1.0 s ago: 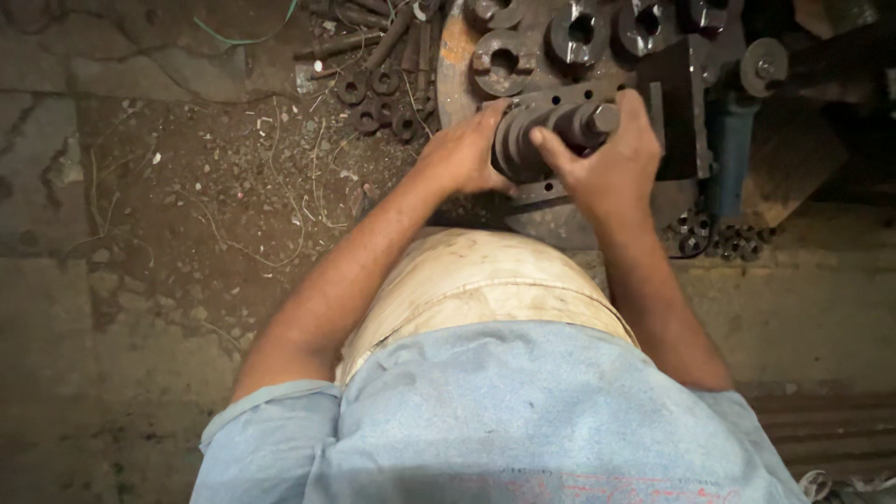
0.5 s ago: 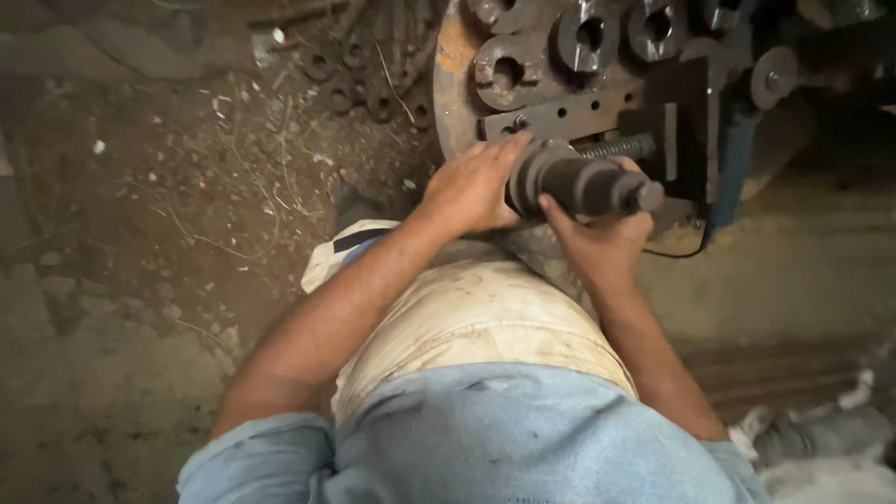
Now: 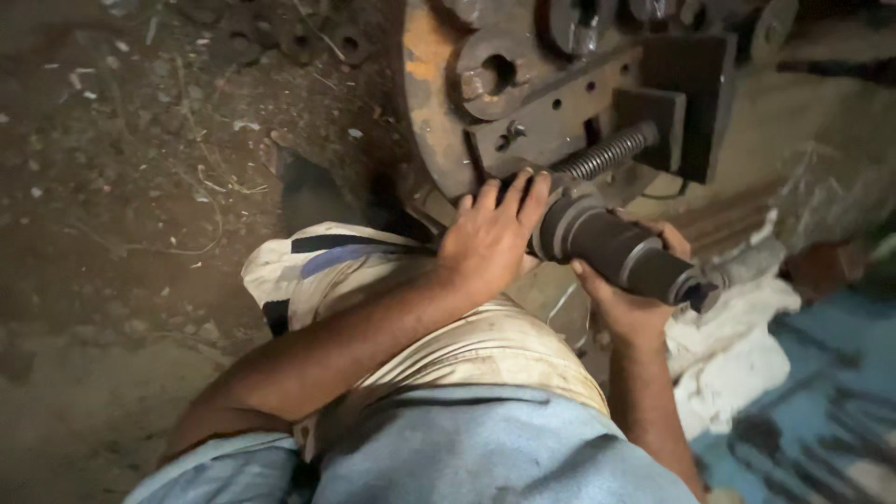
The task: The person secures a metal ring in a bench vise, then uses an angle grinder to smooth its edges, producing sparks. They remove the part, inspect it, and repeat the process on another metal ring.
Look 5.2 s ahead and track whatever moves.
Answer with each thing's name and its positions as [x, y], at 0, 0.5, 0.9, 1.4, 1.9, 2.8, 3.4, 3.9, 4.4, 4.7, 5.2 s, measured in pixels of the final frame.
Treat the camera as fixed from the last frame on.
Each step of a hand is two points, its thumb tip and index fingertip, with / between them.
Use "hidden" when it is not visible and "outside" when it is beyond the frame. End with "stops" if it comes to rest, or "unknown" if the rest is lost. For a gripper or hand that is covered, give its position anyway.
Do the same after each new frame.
stepped metal shaft: [620, 252] [612, 244] [603, 270] [614, 277] [686, 179] [692, 169] stops
slotted metal ring: [543, 207] [552, 202] [558, 198] [549, 198] [542, 195] [534, 163] [681, 302] [739, 149] [700, 104] [704, 108] [710, 121]
vise handle rod: hidden hidden hidden hidden hidden hidden hidden hidden hidden [377, 178] [351, 62]
left hand: [529, 260]/[542, 173] [526, 247]/[536, 164] [512, 236]/[522, 150] [514, 230]/[507, 136] [515, 231]/[516, 136] [497, 163]/[484, 158] [640, 294]/[647, 255] [503, 198]/[500, 130] [338, 216]/[328, 196] [396, 149]/[405, 154] [393, 62]/[404, 62]
right hand: [570, 265]/[650, 226] [568, 255]/[642, 214] [560, 273]/[621, 227] [573, 280]/[612, 243] [646, 159]/[671, 162] [557, 140]/[537, 130] [632, 289]/[654, 237] [710, 143]/[743, 123] [689, 96]/[717, 86] [693, 98]/[713, 80] [703, 98]/[726, 76]

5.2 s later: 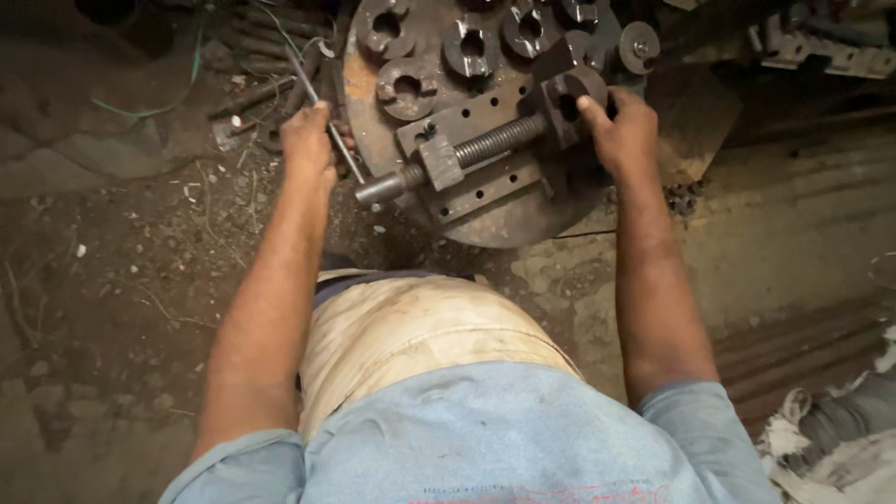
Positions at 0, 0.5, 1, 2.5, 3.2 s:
vise handle rod: [325, 116] [422, 244] [439, 248] [377, 267] [371, 240]
left hand: [324, 83]/[339, 90] [387, 251]/[414, 214] [395, 278]/[438, 248] [381, 274]/[384, 264] [238, 266]/[219, 259]
right hand: [579, 95]/[601, 82] [619, 238]/[617, 219] [444, 291]/[455, 290] [363, 253]/[373, 244] [643, 200]/[675, 189]

